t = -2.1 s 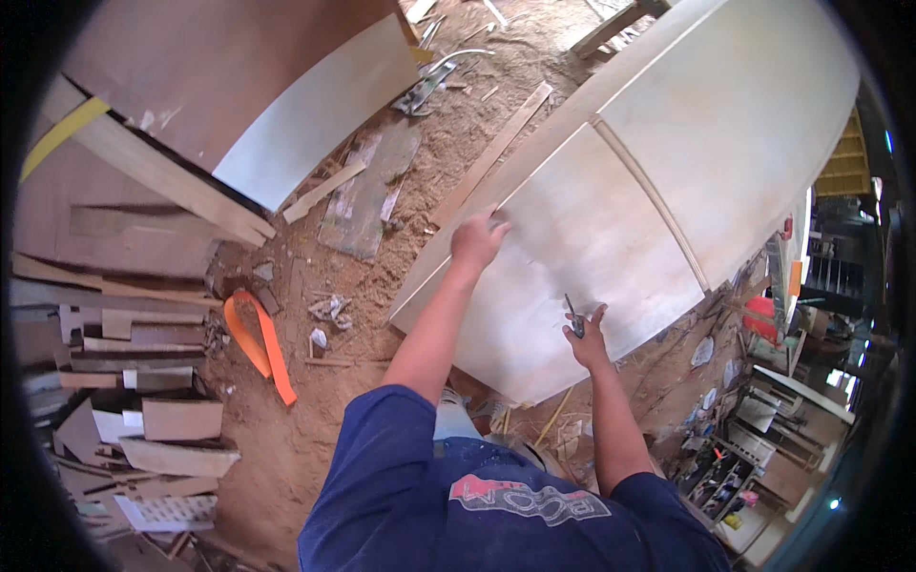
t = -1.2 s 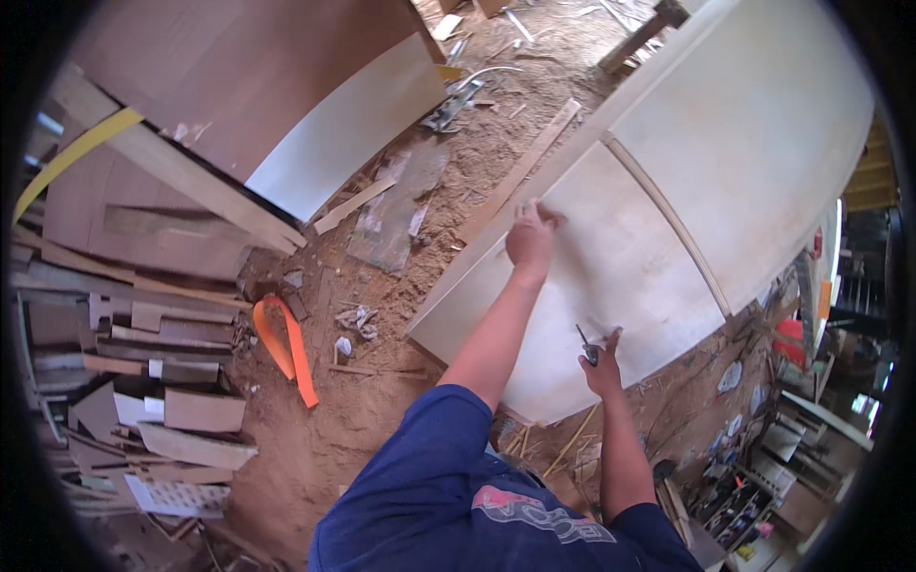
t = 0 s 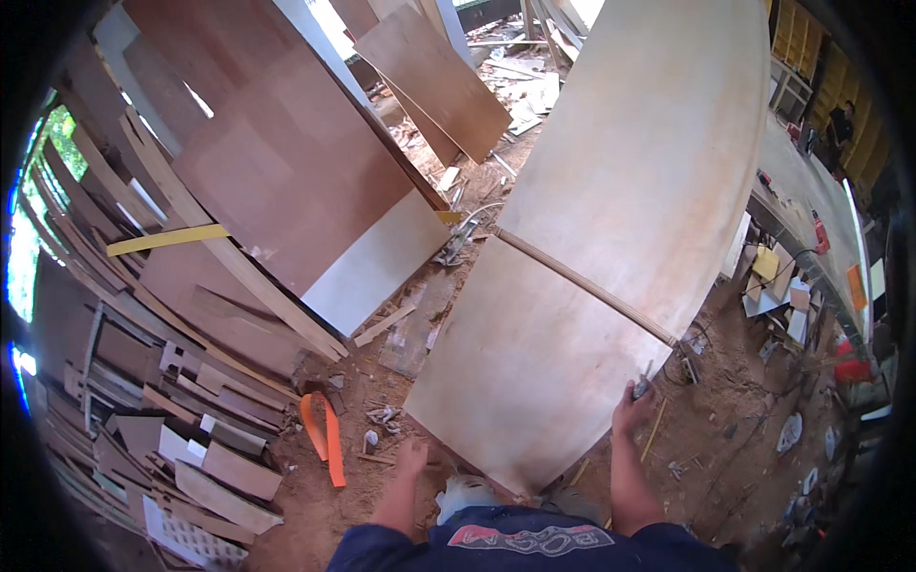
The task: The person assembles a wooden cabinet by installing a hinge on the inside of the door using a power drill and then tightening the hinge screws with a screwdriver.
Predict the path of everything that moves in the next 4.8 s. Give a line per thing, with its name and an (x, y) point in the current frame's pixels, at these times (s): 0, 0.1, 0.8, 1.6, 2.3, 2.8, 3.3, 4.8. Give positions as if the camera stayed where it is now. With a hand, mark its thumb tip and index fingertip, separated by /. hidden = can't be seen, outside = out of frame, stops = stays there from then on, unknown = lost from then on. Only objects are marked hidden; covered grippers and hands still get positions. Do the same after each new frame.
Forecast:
screwdriver: (643, 382) (662, 380) (645, 401) (542, 467) (565, 367) (522, 294) (519, 293) (515, 291)
small plywood cabinet door: (532, 357) (532, 357) (538, 365) (464, 407) (396, 343) (385, 335) (381, 342) (396, 335)
left hand: (431, 444)/(424, 445) (434, 483)/(429, 485) (520, 494)/(513, 487) (448, 480)/(437, 467) (349, 362)/(332, 358) (308, 369)/(299, 363) (300, 391)/(275, 377) (322, 386)/(298, 374)
right hand: (635, 383)/(647, 381) (653, 377)/(665, 376) (653, 374)/(646, 375) (530, 460)/(521, 433) (563, 377)/(569, 368) (525, 302)/(529, 295) (521, 302)/(524, 295) (515, 289)/(518, 303)

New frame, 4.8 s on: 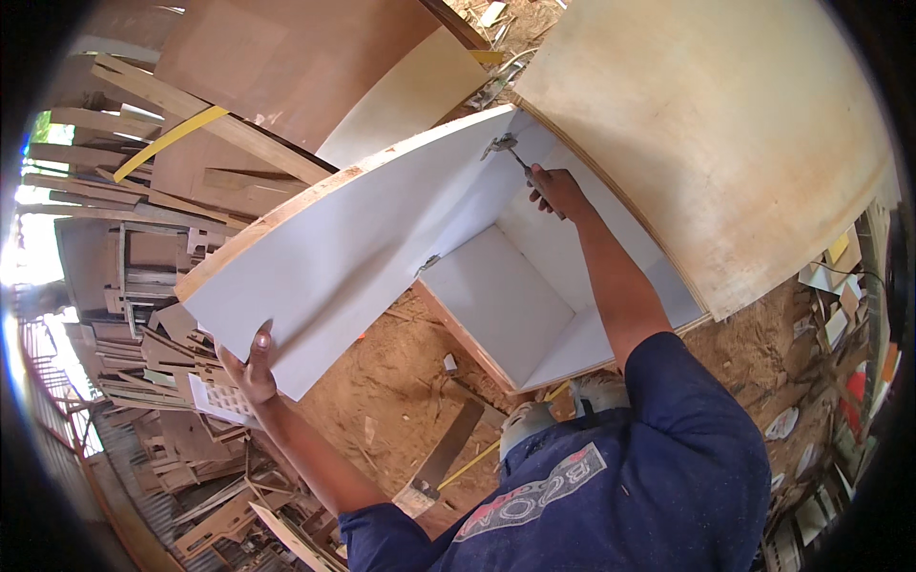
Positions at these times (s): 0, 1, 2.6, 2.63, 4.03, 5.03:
screwdriver: (528, 172) (648, 419) (701, 335) (701, 334) (699, 346) (606, 430)
small plywood cabinet door: (343, 250) (528, 299) (550, 259) (550, 259) (550, 259) (443, 255)
left hand: (254, 334)/(240, 313) (583, 419)/(575, 388) (506, 128)/(492, 119) (507, 128)/(494, 119) (528, 158)/(499, 130) (422, 428)/(412, 419)
right hand: (527, 170)/(531, 187) (633, 418)/(636, 425) (681, 338)/(687, 342) (682, 338)/(688, 342) (687, 336)/(684, 328) (579, 442)/(568, 423)

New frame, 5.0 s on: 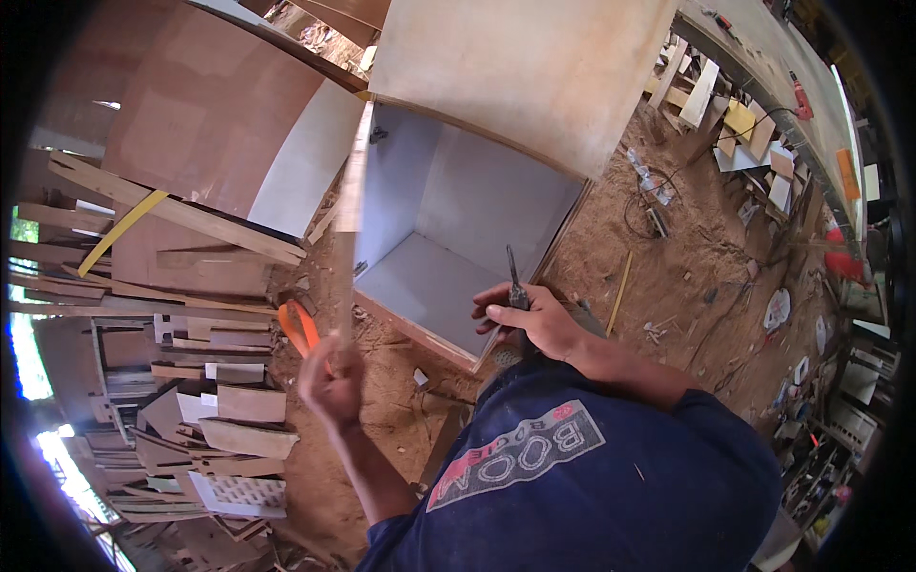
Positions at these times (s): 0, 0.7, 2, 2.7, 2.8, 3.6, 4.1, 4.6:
screwdriver: (518, 293) (548, 268) (660, 352) (693, 249) (694, 244) (685, 329) (664, 326) (662, 336)
small plywood cabinet door: (351, 229) (260, 237) (446, 233) (451, 224) (445, 227) (442, 228) (448, 223) (426, 207)
left hand: (350, 352)/(337, 341) (203, 296)/(182, 303) (538, 291)/(521, 252) (570, 247)/(545, 212) (569, 238)/(543, 202) (563, 235)/(551, 195) (547, 266)/(532, 231) (571, 230)/(560, 190)
right hand: (493, 311)/(479, 302) (529, 277)/(523, 276) (645, 348)/(640, 347) (679, 246)/(674, 248) (679, 243)/(673, 244) (670, 320)/(668, 316) (647, 325)/(645, 327) (646, 334)/(645, 332)

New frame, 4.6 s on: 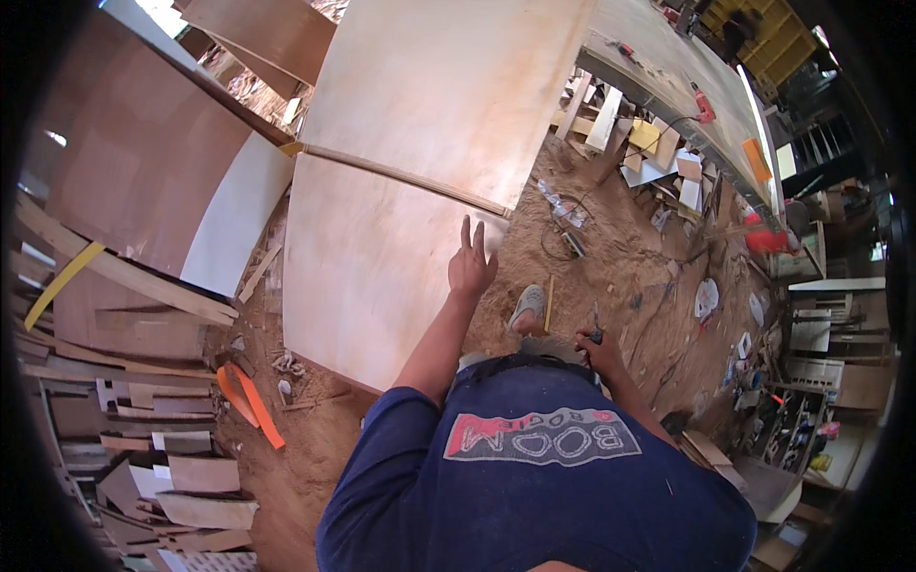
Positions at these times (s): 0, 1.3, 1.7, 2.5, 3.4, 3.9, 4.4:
screwdriver: (595, 336) (601, 252) (614, 245) (642, 172) outside outside outside
left hand: (494, 257)/(480, 222) (522, 188)/(495, 148) (527, 165)/(506, 126) (574, 53)/(569, 17) (573, 52)/(560, 21) (577, 9)/outside (583, 24)/(568, 11)
right hand: (579, 337)/(578, 337) (592, 257)/(593, 262) (604, 249)/(604, 254) (634, 169)/(631, 174) outside outside outside

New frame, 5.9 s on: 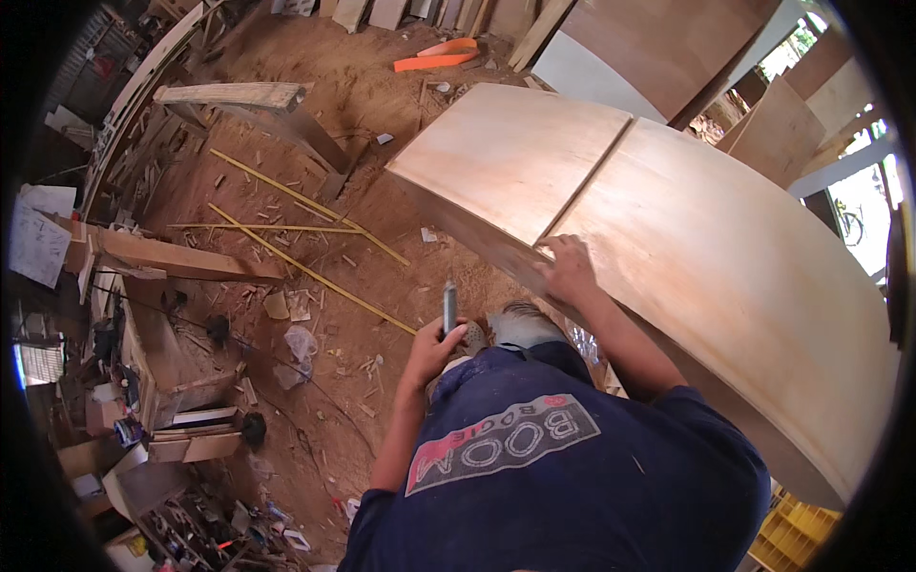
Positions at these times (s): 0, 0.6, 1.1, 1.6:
screwdriver: (449, 306) (340, 233) (289, 170) (281, 84)
left hand: (467, 329)/(469, 326) (355, 248)/(358, 249) (298, 178)/(302, 184) (284, 93)/(281, 99)
right hand: (540, 262)/(544, 244) (546, 266)/(553, 259) (492, 191)/(512, 182) (480, 187)/(503, 191)

